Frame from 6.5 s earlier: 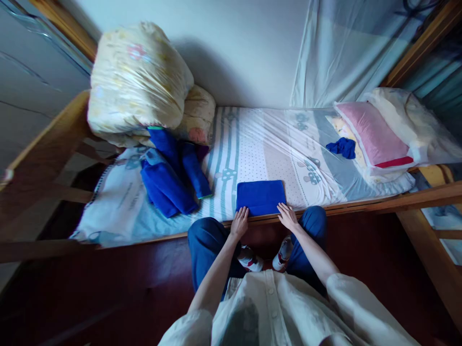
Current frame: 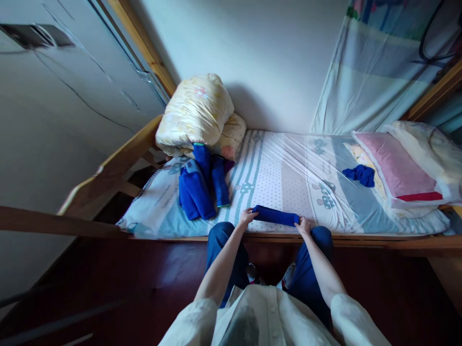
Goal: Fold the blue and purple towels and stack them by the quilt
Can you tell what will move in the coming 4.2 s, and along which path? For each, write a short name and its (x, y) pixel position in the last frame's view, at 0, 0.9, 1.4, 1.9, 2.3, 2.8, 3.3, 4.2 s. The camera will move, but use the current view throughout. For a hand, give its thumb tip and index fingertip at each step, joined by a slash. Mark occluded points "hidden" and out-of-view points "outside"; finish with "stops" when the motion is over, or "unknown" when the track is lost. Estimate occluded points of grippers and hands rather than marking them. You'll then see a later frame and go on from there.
blue towel: (276, 216) (253, 197) (218, 197) (216, 199) (217, 200) (217, 193) stops
left hand: (259, 212)/(256, 210) (240, 195)/(231, 180) (227, 209)/(221, 204) (224, 210)/(219, 206) (224, 209)/(219, 206) (221, 226)/(211, 222) (242, 222)/(248, 218) (289, 217)/(290, 208)
right hand: (295, 223)/(297, 221) (239, 195)/(246, 189) (193, 199)/(204, 194) (195, 200)/(202, 193) (195, 199)/(203, 193) (237, 212)/(245, 200) (301, 218)/(303, 218) (342, 196)/(345, 192)

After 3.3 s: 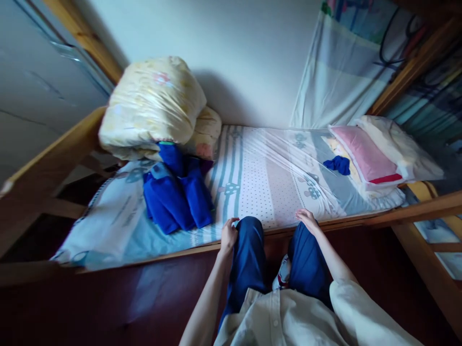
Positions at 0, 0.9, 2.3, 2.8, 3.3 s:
blue towel with white tag: (338, 165) (338, 165) (291, 205) (306, 232) (309, 279)
left hand: (235, 224)/(240, 219) (280, 212)/(281, 203) unknown
right hand: (295, 211)/(297, 211) (327, 185)/(329, 181) (291, 245)/(290, 246) (304, 277)/(300, 280) (318, 332)/(317, 336)

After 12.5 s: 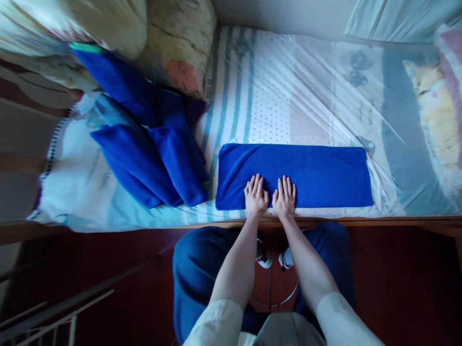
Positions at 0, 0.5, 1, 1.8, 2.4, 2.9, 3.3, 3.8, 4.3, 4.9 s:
blue towel with white tag: (293, 176) (293, 176) (293, 176) (293, 176) (298, 179) (279, 181) stops
left hand: (262, 191)/(262, 178) (294, 185)/(291, 169) (235, 179)/(239, 165) (255, 169)/(253, 155) (219, 140)/(220, 141) (243, 164)/(236, 150) (264, 191)/(264, 176) stops
right hand: (274, 192)/(275, 179) (275, 192)/(278, 178) (275, 193)/(277, 178) (275, 192)/(276, 177) (275, 192)/(276, 178) (275, 192)/(276, 177) (276, 193)/(276, 179) (278, 173)/(279, 159) (333, 160)/(338, 150) (349, 154)/(358, 147)

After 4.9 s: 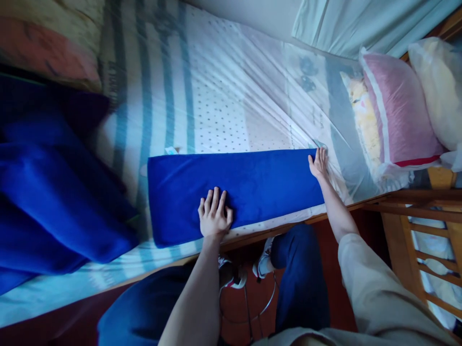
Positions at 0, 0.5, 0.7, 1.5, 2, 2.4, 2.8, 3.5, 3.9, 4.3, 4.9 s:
blue towel with white tag: (244, 190) (244, 190) (244, 190) (244, 190) (253, 185) (258, 186) (256, 199) (315, 266) (317, 315) (284, 310) (266, 171)
left hand: (229, 207)/(226, 189) (230, 207)/(226, 189) (230, 208)/(226, 189) (232, 205)/(235, 191) (259, 159)/(263, 155) (264, 155)/(262, 156) (271, 163)/(267, 156) unknown
right hand: (311, 155)/(317, 148) (277, 229)/(274, 226) (270, 217)/(269, 221) (264, 208)/(269, 218) (265, 208)/(270, 219) (266, 205)/(272, 217) (280, 236)/(289, 246) outside unknown

